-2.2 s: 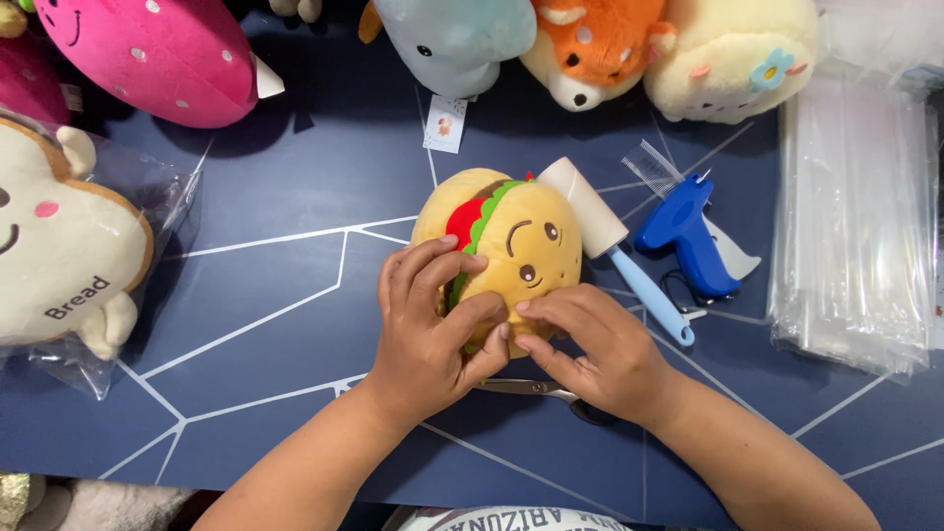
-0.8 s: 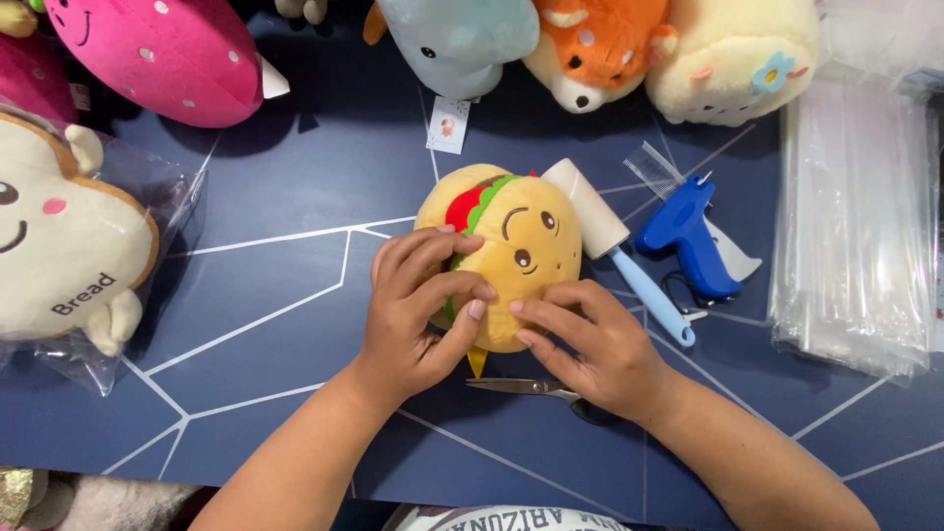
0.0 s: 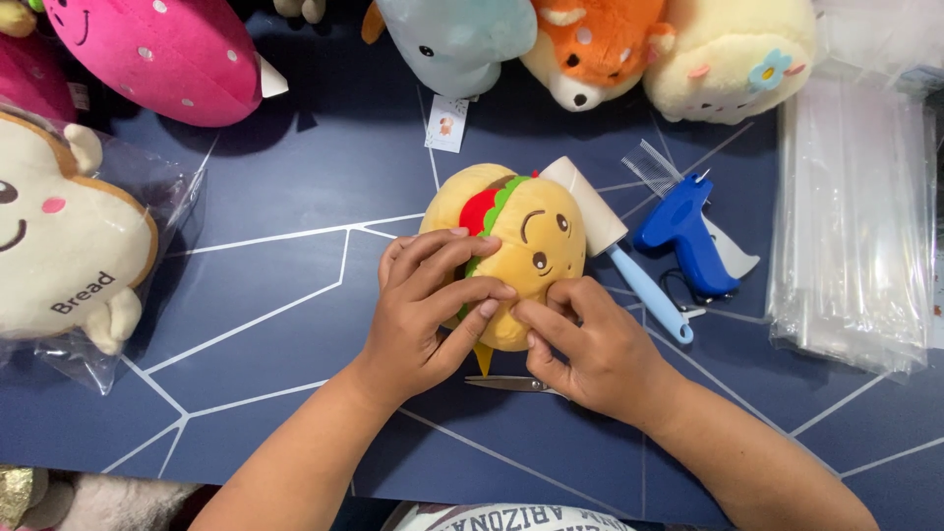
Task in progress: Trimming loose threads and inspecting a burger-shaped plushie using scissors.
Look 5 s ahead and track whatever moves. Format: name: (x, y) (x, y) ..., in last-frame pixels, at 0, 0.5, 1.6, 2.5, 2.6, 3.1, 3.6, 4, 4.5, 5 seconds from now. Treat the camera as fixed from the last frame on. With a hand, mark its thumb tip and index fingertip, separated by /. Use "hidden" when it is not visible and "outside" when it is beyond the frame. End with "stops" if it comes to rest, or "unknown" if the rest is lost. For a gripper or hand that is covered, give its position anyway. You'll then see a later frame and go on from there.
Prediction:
left hand: (496, 300)/(511, 292) (495, 297)/(509, 289) (522, 327)/(518, 286) (502, 304)/(487, 274) (498, 304)/(485, 272) (490, 294)/(483, 281) (492, 291)/(485, 285) stops
right hand: (533, 330)/(512, 304) (532, 330)/(511, 304) (534, 319)/(516, 295) (502, 285)/(487, 261) (503, 281)/(491, 261) (493, 283)/(485, 270) (506, 289)/(500, 280) stops

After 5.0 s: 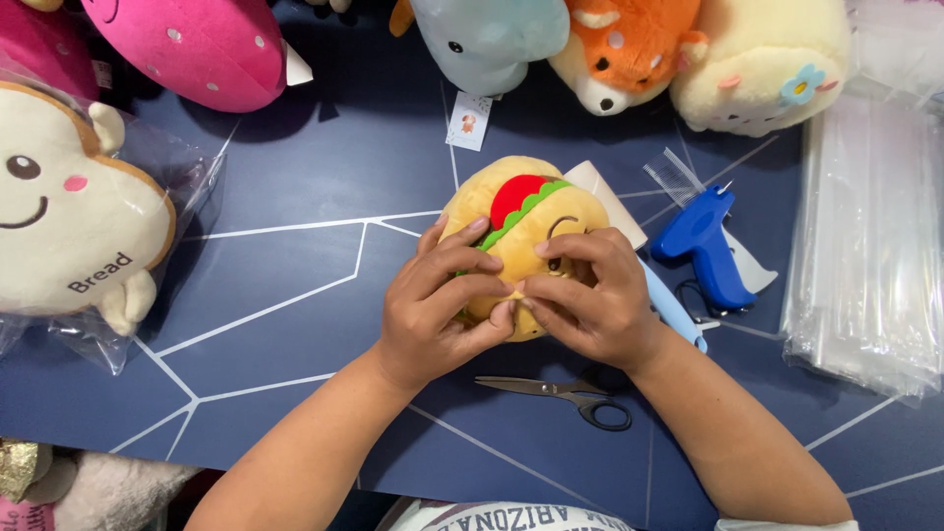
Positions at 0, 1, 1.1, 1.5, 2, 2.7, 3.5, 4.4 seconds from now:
burger plushie: (524, 246) (525, 246) (524, 247) (522, 245) (520, 246) (523, 245) (522, 248) (506, 259)
left hand: (514, 294)/(509, 293) (518, 293)/(516, 301) (520, 293)/(517, 301) (499, 284)/(507, 292) (511, 291)/(503, 297) (516, 291)/(503, 297) (520, 299)/(508, 300) (509, 311)/(504, 325)
right hand: (527, 298)/(521, 288) (529, 297)/(524, 289) (529, 296)/(525, 288) (530, 295)/(525, 289) (525, 293)/(519, 292) (523, 297)/(517, 295) (522, 307)/(528, 308) (521, 326)/(530, 326)

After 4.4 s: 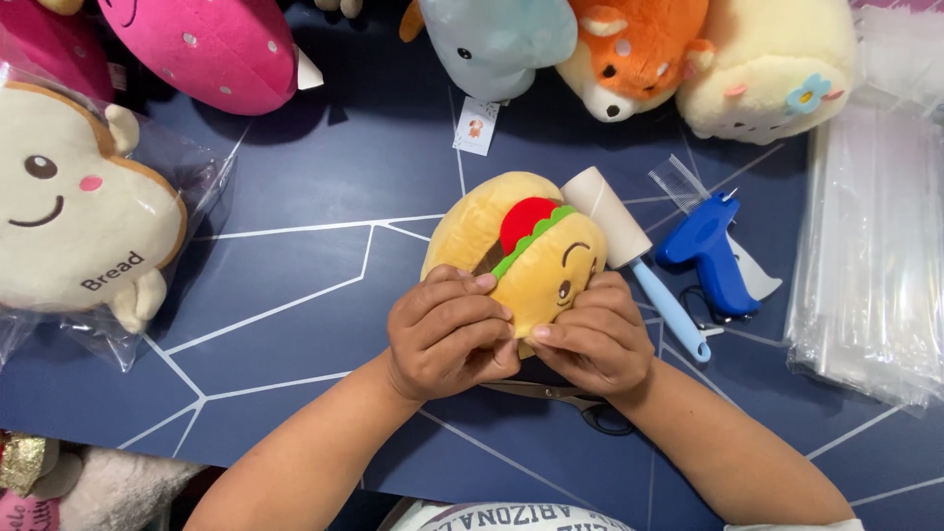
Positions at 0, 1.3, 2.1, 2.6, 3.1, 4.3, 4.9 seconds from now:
left hand: (516, 314)/(511, 328) (514, 297)/(510, 304) (515, 302)/(510, 307) (519, 312)/(520, 299) (511, 298)/(513, 298) (520, 303)/(516, 310) (519, 312)/(520, 317)
right hand: (527, 329)/(537, 329) (532, 307)/(527, 298) (519, 309)/(523, 306) (536, 310)/(537, 302) (527, 318)/(532, 309) (520, 309)/(534, 309) (522, 316)/(531, 327)

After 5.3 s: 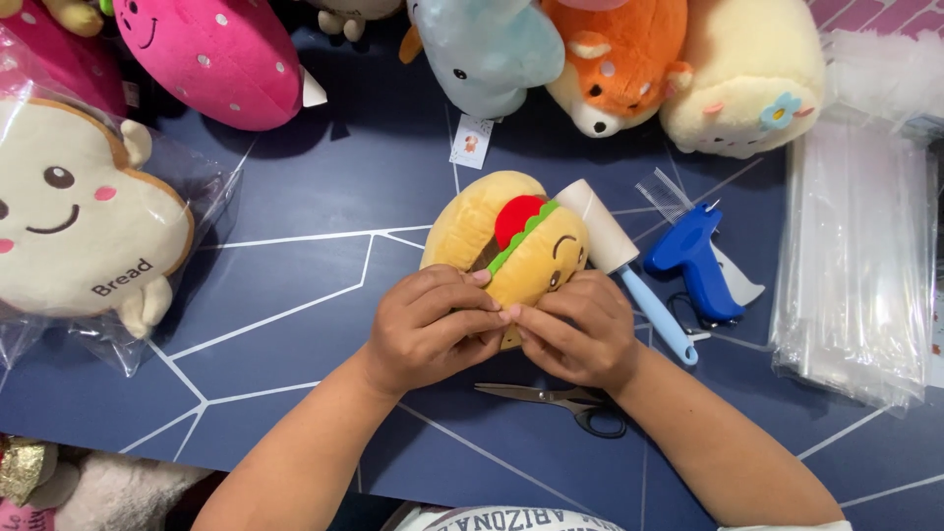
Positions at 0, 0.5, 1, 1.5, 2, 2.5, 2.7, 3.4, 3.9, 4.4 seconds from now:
left hand: (507, 303)/(508, 318) (514, 314)/(508, 300) (494, 291)/(496, 292) (500, 302)/(502, 303) (496, 300)/(510, 308) (497, 313)/(508, 310) (495, 318)/(500, 315) (507, 307)/(501, 287) (510, 307)/(504, 299) (506, 302)/(496, 298)
right hand: (520, 323)/(514, 313) (517, 312)/(525, 294) (509, 298)/(516, 288) (516, 308)/(523, 306) (512, 303)/(525, 311) (511, 330)/(518, 313) (508, 334)/(515, 317) (510, 299)/(513, 291) (515, 308)/(515, 300) (507, 310)/(514, 299)

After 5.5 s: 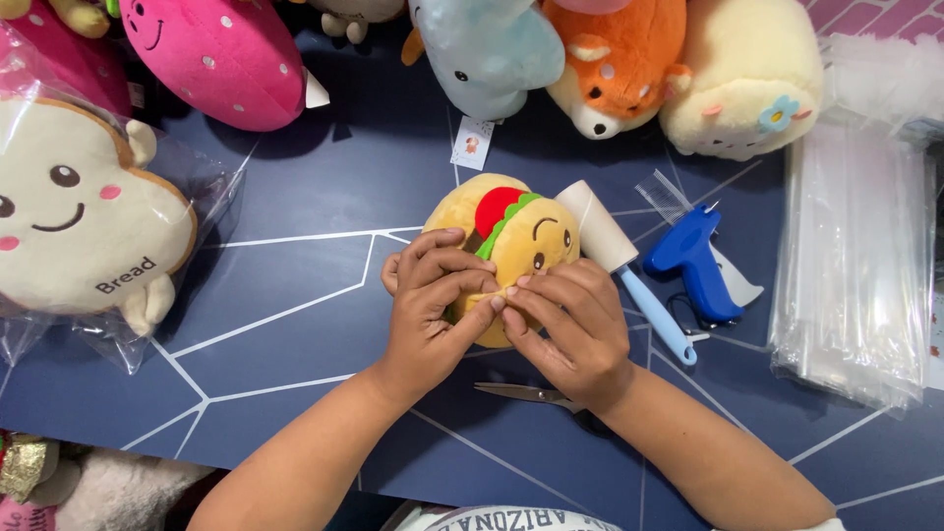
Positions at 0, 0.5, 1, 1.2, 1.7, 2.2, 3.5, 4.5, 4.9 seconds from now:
left hand: (502, 294)/(494, 293) (505, 301)/(500, 299) (508, 302)/(504, 301) (504, 297)/(501, 298) (502, 297)/(504, 296) (499, 284)/(499, 294) (495, 286)/(490, 292) (516, 310)/(510, 301) (523, 315)/(515, 308)
right hand: (498, 302)/(506, 292) (504, 297)/(510, 297) (512, 301)/(519, 297) (510, 298)/(517, 294) (510, 297)/(515, 295) (508, 296)/(506, 294) (514, 309)/(505, 303) (522, 317)/(514, 306) (526, 323)/(517, 309)

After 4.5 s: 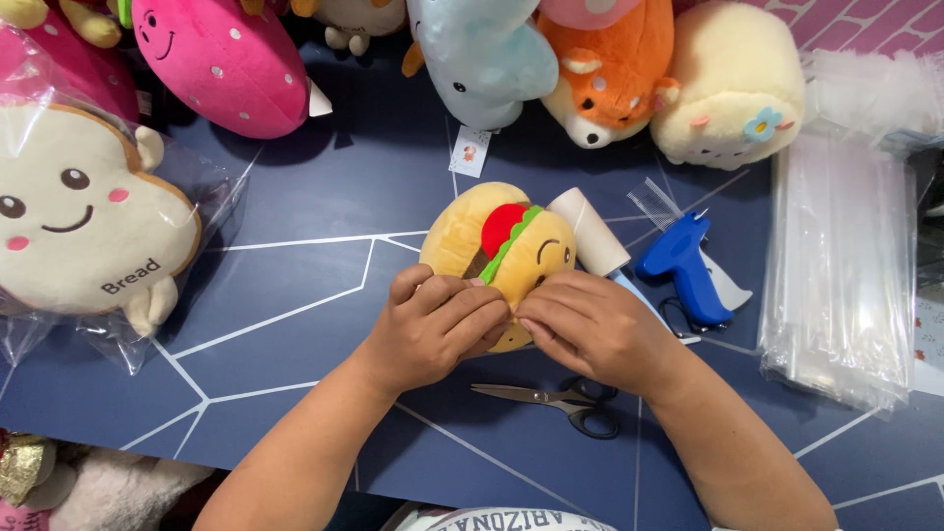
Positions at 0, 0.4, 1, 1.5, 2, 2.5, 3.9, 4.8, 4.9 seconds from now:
left hand: (513, 311)/(507, 302) (519, 316)/(512, 309) (512, 311)/(519, 309) (501, 311)/(515, 305) (511, 311)/(504, 308) (516, 316)/(509, 313) (521, 310)/(535, 284) (569, 271)/(566, 271) (567, 280)/(569, 276)
right hand: (518, 317)/(511, 307) (522, 324)/(514, 310) (521, 318)/(514, 313) (512, 325)/(510, 311) (524, 313)/(517, 310) (520, 315)/(525, 319) (516, 325)/(523, 306) (568, 282)/(567, 271) (568, 284)/(567, 277)

